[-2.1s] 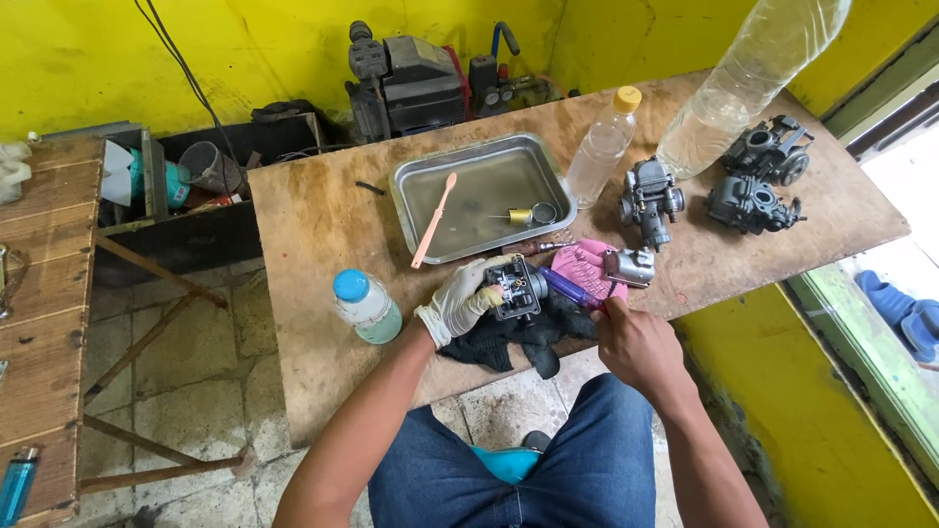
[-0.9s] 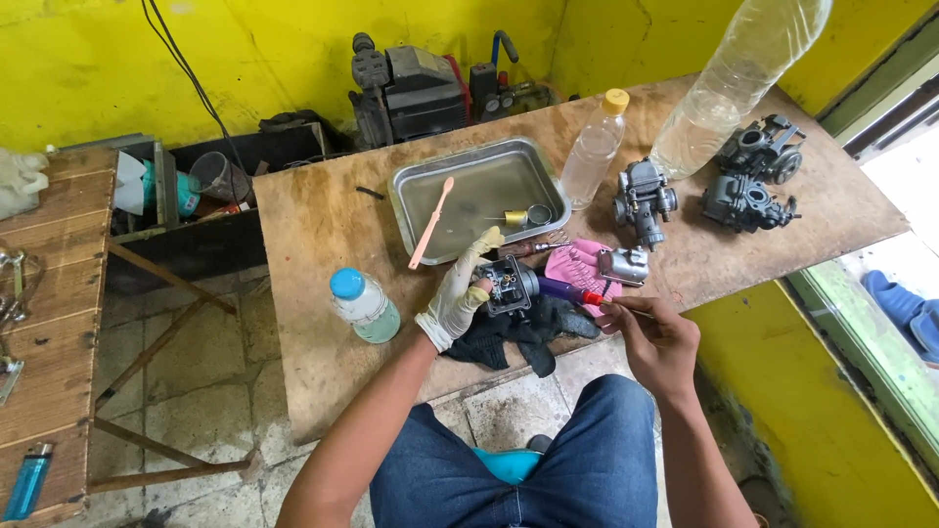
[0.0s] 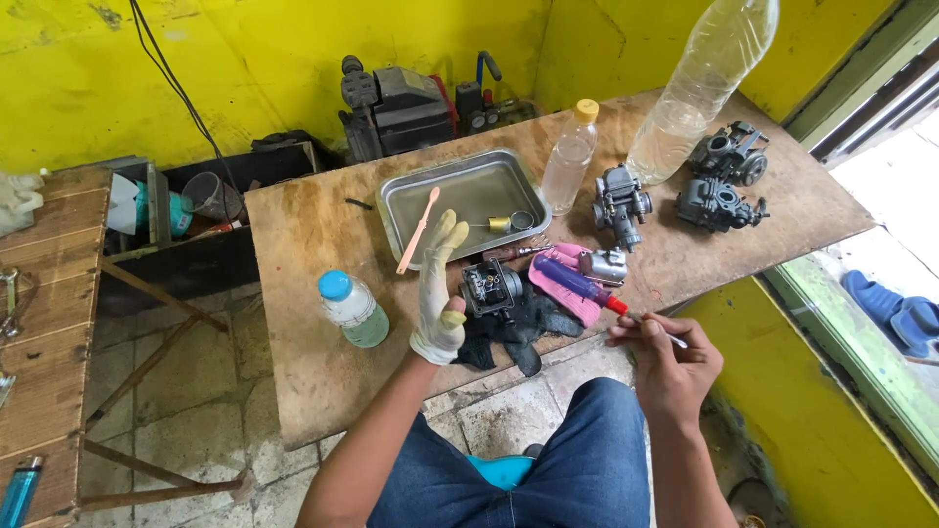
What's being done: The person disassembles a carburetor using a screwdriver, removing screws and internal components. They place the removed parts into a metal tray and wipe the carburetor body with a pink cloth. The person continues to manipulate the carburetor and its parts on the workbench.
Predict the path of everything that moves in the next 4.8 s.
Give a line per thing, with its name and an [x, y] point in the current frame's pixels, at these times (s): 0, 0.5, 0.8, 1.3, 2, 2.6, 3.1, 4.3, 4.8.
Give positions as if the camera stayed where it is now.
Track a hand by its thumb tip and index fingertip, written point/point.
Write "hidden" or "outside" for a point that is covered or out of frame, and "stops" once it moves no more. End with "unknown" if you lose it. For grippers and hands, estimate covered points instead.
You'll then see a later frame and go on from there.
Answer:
purple screwdriver handle: [571, 280] [486, 358] [493, 405] [491, 451] [469, 430] [472, 460] [468, 469] [456, 462] [456, 470]
screwdriver shaft with red collar: [628, 312] [512, 399] [510, 409] [507, 426] [502, 451] [497, 488] [491, 496] [477, 490] [477, 497]
long coil spring: [559, 270] [559, 270] [559, 270] [559, 270] [559, 270] [559, 270] [510, 201] [456, 192] [456, 192]
silver carburetor float bowl: [603, 265] [603, 265] [603, 265] [603, 265] [603, 265] [603, 265] [603, 265] [596, 259] [503, 210]
left hand: [456, 308]/[463, 223] [463, 298]/[506, 294] [472, 345]/[509, 342] [460, 382]/[494, 382] [413, 368]/[442, 363] [434, 389]/[467, 381] [431, 395]/[465, 384] [424, 389]/[457, 380] [422, 397]/[455, 385]
right hand: [647, 323]/[646, 319] [525, 398]/[510, 376] [508, 433]/[489, 418] [495, 468]/[504, 486] [545, 396]/[539, 400] [560, 297]/[582, 270] [536, 224]/[545, 212] [600, 285]/[601, 247] [505, 235]/[504, 201]

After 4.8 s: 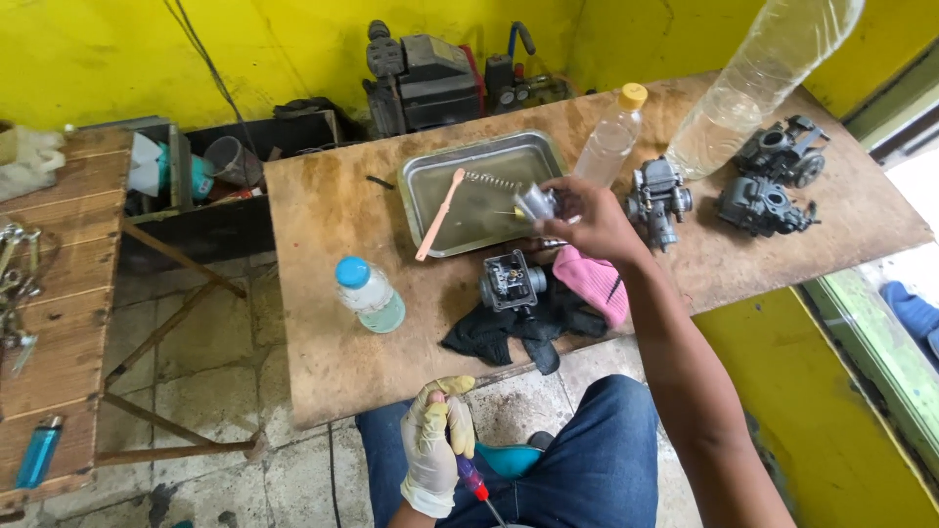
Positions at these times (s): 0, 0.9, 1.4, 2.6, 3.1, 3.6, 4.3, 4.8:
purple screwdriver handle: [468, 472] [462, 480] [459, 483] [461, 486] [459, 489] [465, 485] [465, 460] [454, 409]
screwdriver shaft with red collar: [487, 502] [479, 509] [475, 514] [475, 515] [472, 516] [478, 514] [494, 502] [501, 450]
silver carburetor float bowl: [537, 205] [528, 193] [538, 170] [484, 202] [463, 206] [460, 222] stops
left hand: [437, 394]/[472, 384] [436, 398]/[471, 390] [433, 403]/[470, 390] [436, 404]/[471, 389] [435, 406]/[471, 391] [443, 405]/[479, 392] [435, 392]/[471, 380] [416, 360]/[445, 343]
right hand: [535, 230]/[537, 193] [544, 198]/[530, 179] [537, 182]/[543, 166] [482, 216]/[482, 193] [456, 219]/[475, 208] [517, 209]/[516, 199] [560, 254]/[559, 245] [558, 260]/[554, 240]

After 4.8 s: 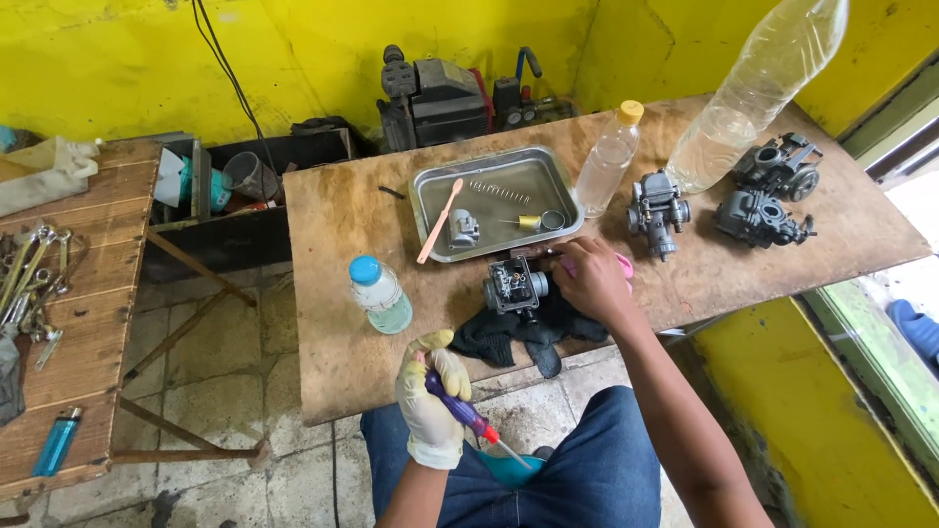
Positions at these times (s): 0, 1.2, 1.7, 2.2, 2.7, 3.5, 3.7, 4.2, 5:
purple screwdriver handle: [455, 403] [476, 379] [481, 381] [482, 368] [509, 360] [515, 386] [518, 390] [514, 379] [520, 394]
screwdriver shaft with red collar: [500, 443] hidden [523, 409] [527, 399] hidden hidden hidden hidden hidden
pink cloth with black logo: [622, 268] [622, 268] [598, 272] [649, 332] [557, 419] [568, 441] [567, 441] [548, 446] [554, 448]
left hand: [420, 355]/[448, 340] [445, 340]/[473, 324] [441, 337]/[468, 320] [448, 322]/[477, 306] [476, 313]/[509, 302] [493, 338]/[534, 322] [491, 336]/[538, 321] [489, 317]/[540, 308] [487, 316]/[547, 314]
right hand: [558, 265]/[554, 247] [500, 394]/[480, 387] [604, 295]/[602, 291] [703, 332]/[684, 313] [574, 423]/[552, 426] [527, 418]/[528, 414] [542, 433]/[523, 415] [528, 444]/[513, 412] [517, 439]/[516, 392]

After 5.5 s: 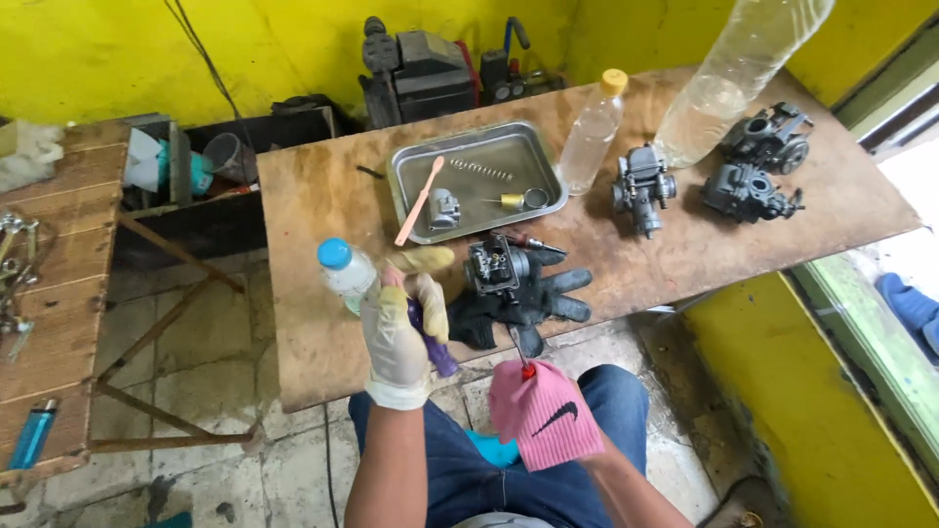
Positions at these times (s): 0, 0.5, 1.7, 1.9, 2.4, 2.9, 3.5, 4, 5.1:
purple screwdriver handle: [431, 343] [451, 383] [472, 375] [447, 350] [441, 343] [444, 346] [451, 350] [454, 350] [572, 184]
screwdriver shaft with red collar: [524, 362] [471, 331] [488, 325] [555, 329] [537, 387] [505, 381] [503, 387] [499, 392] [521, 222]
pink cloth with black logo: [544, 415] [565, 369] [591, 226] stops
left hand: [387, 272]/[442, 283] [430, 303]/[464, 312] [459, 295]/[481, 292] [401, 271]/[431, 303] [394, 283]/[412, 269] [387, 288]/[408, 275] [389, 296]/[417, 279] [405, 286]/[432, 275] [443, 272]/[448, 248]
right hand: [510, 406]/[518, 352] [536, 385]/[554, 330] [496, 337]/[486, 319] [552, 338]/[546, 316] [538, 394]/[546, 384] [500, 388]/[505, 377] [486, 387]/[494, 377] [517, 377]/[500, 365] [551, 213]/[546, 175]

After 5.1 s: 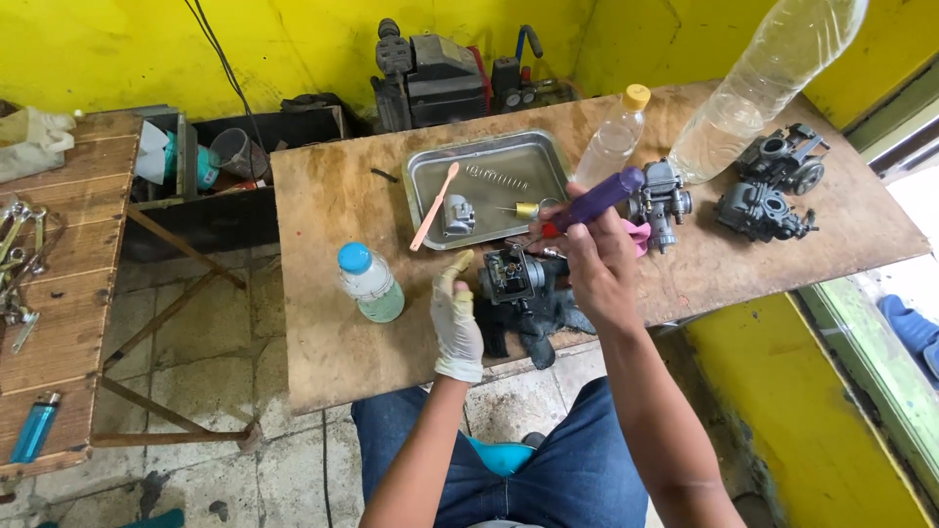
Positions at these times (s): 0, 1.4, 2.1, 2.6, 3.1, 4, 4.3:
purple screwdriver handle: [599, 198] [566, 197] [558, 218] [540, 210] [538, 219] [546, 217] [546, 214]
screwdriver shaft with red collar: [544, 233] [531, 243] [529, 247] [522, 238] stops
left hand: [461, 280]/[465, 255] [524, 287]/[487, 249] [517, 290]/[485, 245] [524, 294]/[497, 255] [514, 283]/[496, 252] stops
right hand: [576, 226]/[572, 188] [552, 229]/[599, 165] [579, 198]/[585, 187] [568, 179]/[544, 185] [567, 192]/[546, 196] [578, 184]/[559, 187] [582, 180]/[560, 183]

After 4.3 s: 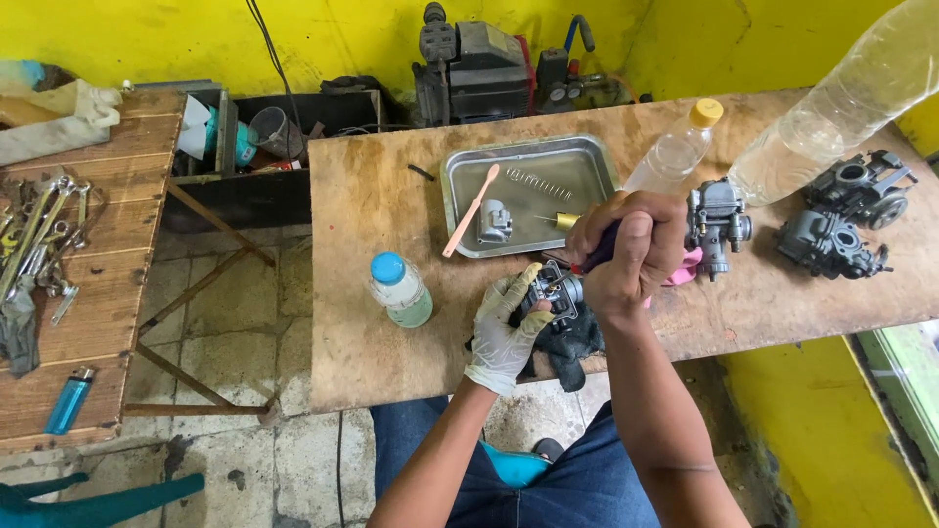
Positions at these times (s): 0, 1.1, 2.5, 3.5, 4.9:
purple screwdriver handle: [602, 246] [594, 246] [597, 249] [599, 237] [567, 285]
right hand: [647, 215]/[620, 214] [633, 213]/[606, 206] [641, 215]/[616, 208] [634, 203]/[604, 209] [549, 294]/[556, 288]

